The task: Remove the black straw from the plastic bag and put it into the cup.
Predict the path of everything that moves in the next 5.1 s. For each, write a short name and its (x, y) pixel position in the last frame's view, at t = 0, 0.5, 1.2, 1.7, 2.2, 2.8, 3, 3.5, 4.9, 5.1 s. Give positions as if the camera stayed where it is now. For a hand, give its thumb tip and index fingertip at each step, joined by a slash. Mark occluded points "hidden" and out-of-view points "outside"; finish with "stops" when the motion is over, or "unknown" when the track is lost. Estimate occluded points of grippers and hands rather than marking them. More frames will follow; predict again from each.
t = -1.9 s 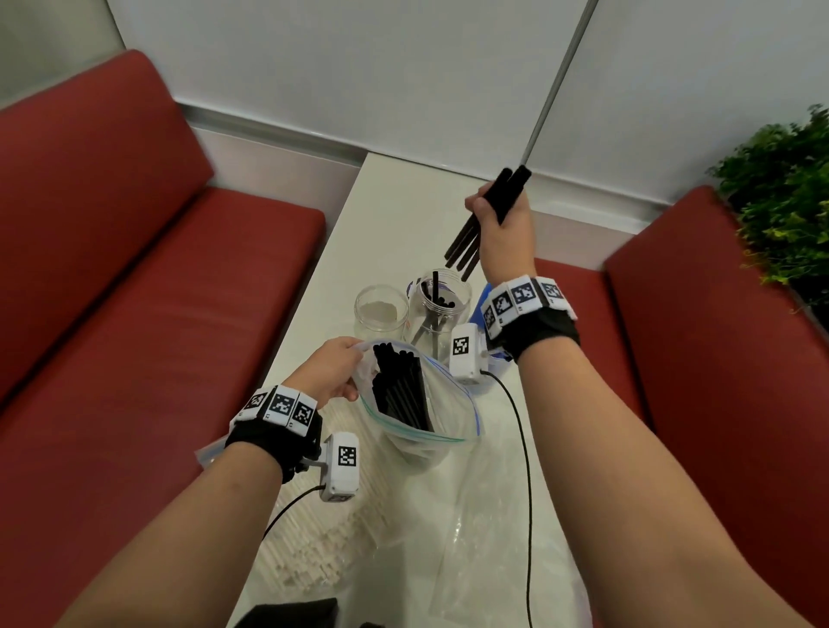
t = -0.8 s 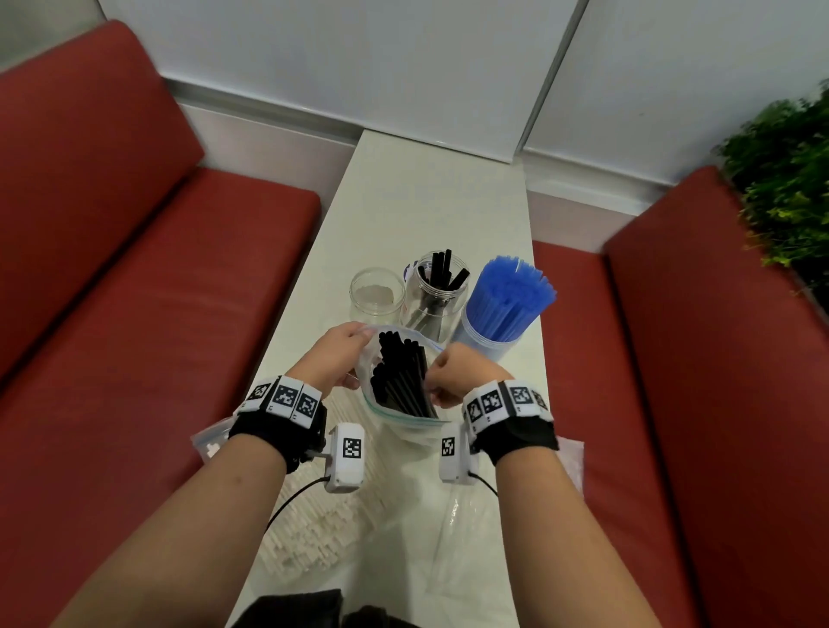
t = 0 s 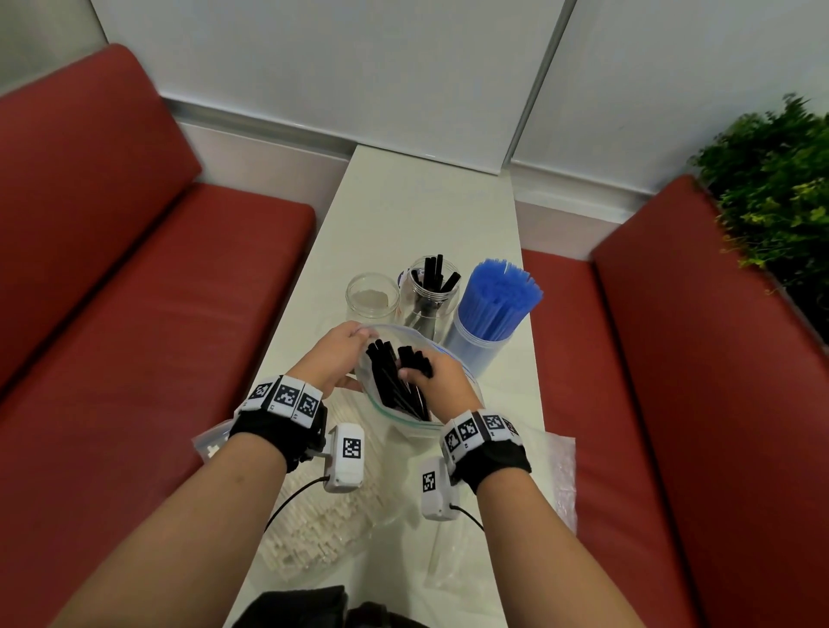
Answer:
clear zip plastic bag: (408, 386) (410, 378) (418, 363) (412, 364) (413, 363) (414, 379) (414, 381) (418, 382) (417, 358) (416, 359)
bunch of black straws: (414, 379) (433, 362) (467, 238) (450, 256) (418, 276) hidden hidden hidden hidden hidden
bunch of black straws: hidden hidden hidden hidden hidden (400, 381) (410, 379) (426, 360) (429, 271) hidden
right hand: (402, 375)/(398, 371) (422, 346)/(417, 343) (473, 215)/(480, 208) (450, 241)/(459, 228) (412, 275)/(417, 265) (397, 413)/(405, 389) (405, 390)/(412, 379) (412, 364)/(412, 353) (440, 218)/(443, 198) (404, 261)/(430, 241)

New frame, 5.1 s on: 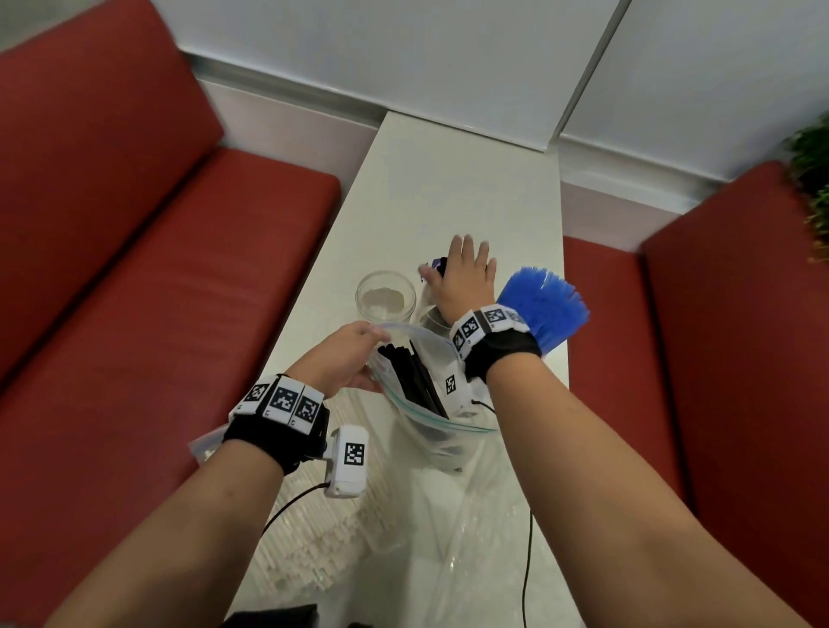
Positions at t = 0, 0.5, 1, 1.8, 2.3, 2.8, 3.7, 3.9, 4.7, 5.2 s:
clear zip plastic bag: (430, 401) (427, 409) (422, 436) (380, 451) (384, 484) (384, 484) (384, 484) (384, 484) (400, 443) (384, 451)
bunch of black straws: hidden hidden (426, 399) (371, 433) (405, 361) (438, 345) (486, 247) (467, 269) (445, 281) hidden
left hand: (385, 335)/(392, 342) (387, 340)/(394, 346) (383, 370)/(394, 364) (348, 388)/(358, 394) (360, 348)/(376, 343) (421, 365)/(426, 384) (362, 431)/(364, 434) (364, 451)/(379, 439) (366, 424)/(368, 412) (361, 420)/(357, 408)
right hand: (426, 264)/(459, 240) (441, 317)/(422, 325) (417, 427)/(423, 399) (381, 449)/(380, 428) (399, 324)/(397, 323) (399, 308)/(422, 320) (485, 233)/(481, 232) (471, 247)/(473, 257) (421, 291)/(440, 262) (356, 410)/(345, 375)

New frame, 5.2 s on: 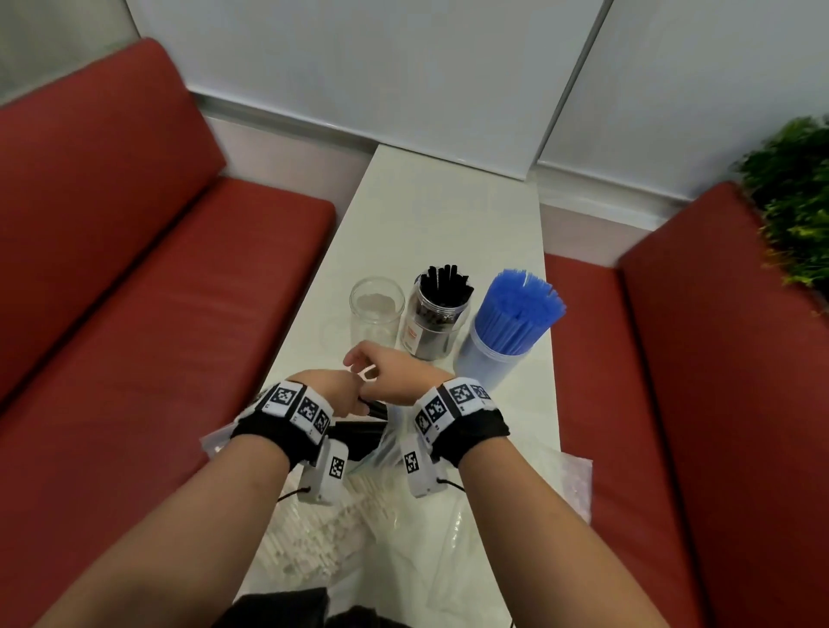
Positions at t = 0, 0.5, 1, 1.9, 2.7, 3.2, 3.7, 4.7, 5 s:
clear zip plastic bag: (386, 434) (404, 451) (404, 451) (404, 451) (404, 451) (404, 451) (404, 451) (382, 438) (415, 447)
bunch of black straws: (376, 410) (391, 369) (454, 264) (490, 216) (442, 268) hidden hidden hidden hidden
bunch of black straws: hidden hidden hidden hidden hidden hidden hidden (369, 432) (392, 392)
left hand: (364, 408)/(359, 399) (417, 302)/(402, 320) (421, 309)/(454, 344) (421, 293)/(424, 294) (434, 290)/(421, 283) (429, 291)/(419, 284) (351, 295)/(364, 314) (327, 403)/(347, 398) (352, 367)/(365, 370)
right hand: (360, 393)/(349, 364) (356, 358)/(363, 384) (412, 244)/(427, 268) (484, 215)/(482, 220) (445, 219)/(453, 201) (419, 261)/(444, 235) (369, 298)/(360, 299) (377, 435)/(376, 429) (372, 387)/(369, 379)

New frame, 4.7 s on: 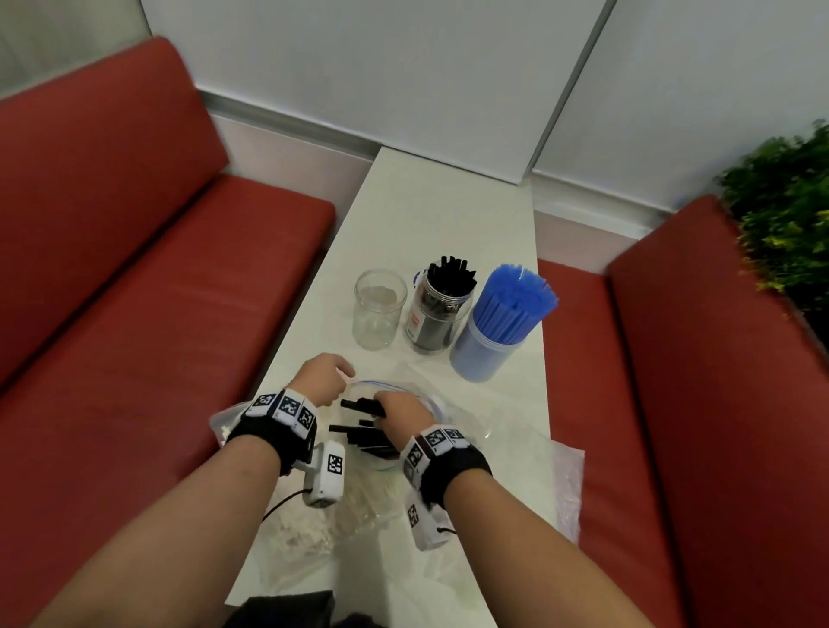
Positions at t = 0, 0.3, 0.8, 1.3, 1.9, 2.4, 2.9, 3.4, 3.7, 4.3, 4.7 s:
clear zip plastic bag: (386, 414) (420, 420) stops
bunch of black straws: (373, 412) (398, 369) (434, 292) (443, 321) (503, 211) (495, 234) (486, 236) (492, 220) (487, 240) (446, 260) (446, 260)
left hand: (334, 383)/(352, 379) (359, 349)/(370, 352) (405, 329)/(426, 342) (426, 358)/(432, 369) (428, 274)/(431, 285) (436, 283)/(429, 290) (440, 286)/(429, 290) (428, 279)/(438, 267) (427, 279)/(436, 268) (431, 283)/(434, 274) (435, 284)/(427, 272)
right hand: (381, 414)/(379, 409) (380, 364)/(378, 356) (414, 276)/(421, 268) (418, 281)/(433, 294) (485, 208)/(490, 208) (488, 229)/(493, 228) (478, 234)/(481, 233) (485, 216)/(488, 217) (481, 239)/(481, 239) (448, 219)/(458, 208) (442, 242)/(440, 235)

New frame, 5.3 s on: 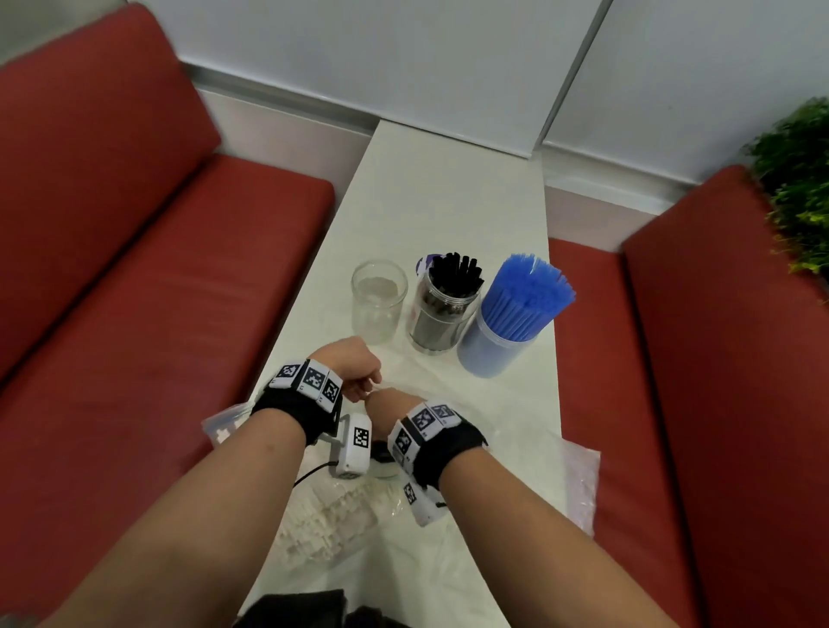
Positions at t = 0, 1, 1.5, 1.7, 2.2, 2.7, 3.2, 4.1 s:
clear zip plastic bag: (386, 434) (392, 501) stops
bunch of black straws: hidden (381, 393) (432, 288) (435, 302) (455, 326) (499, 266) (500, 229) (454, 265)
left hand: (370, 377)/(374, 386) (381, 308)/(401, 337) (395, 340)/(419, 364) (418, 344)/(437, 351) (440, 347)/(445, 358) (436, 295)/(438, 311) (439, 285)/(433, 297) (434, 284)/(439, 300)
right hand: (373, 424)/(376, 420) (365, 390)/(370, 363) (428, 248)/(436, 234) (424, 261)/(439, 247) (427, 295)/(432, 300) (483, 265)/(486, 259) (488, 233)/(490, 226) (425, 270)/(446, 252)

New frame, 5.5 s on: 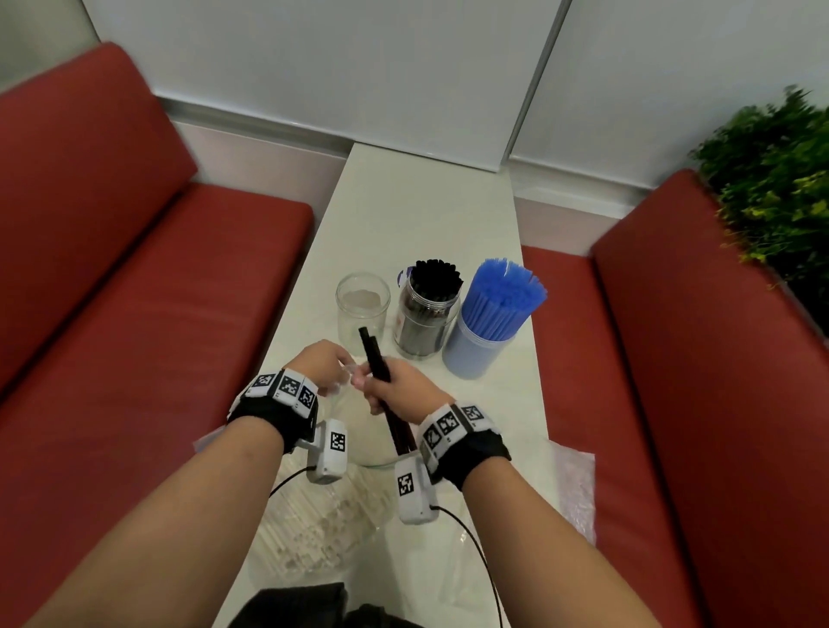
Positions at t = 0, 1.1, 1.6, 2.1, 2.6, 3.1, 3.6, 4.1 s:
clear zip plastic bag: (369, 421) (380, 467) (380, 467) (380, 467) (380, 467) (380, 467) (380, 467) (371, 438)
bunch of black straws: (387, 392) (454, 271) (473, 260) (472, 243) (430, 256) hidden hidden hidden
left hand: (342, 378)/(353, 374) (417, 284)/(419, 295) (414, 291)/(402, 290) (420, 289)/(408, 278) (420, 288)/(408, 282) (423, 288)/(410, 284) (408, 293)/(410, 296) (348, 405)/(354, 376)
right hand: (358, 382)/(358, 384) (419, 261)/(429, 275) (459, 261)/(461, 260) (457, 246)/(461, 245) (426, 245)/(445, 215) (426, 258)/(425, 220) (426, 284)/(424, 264) (387, 396)/(380, 389)

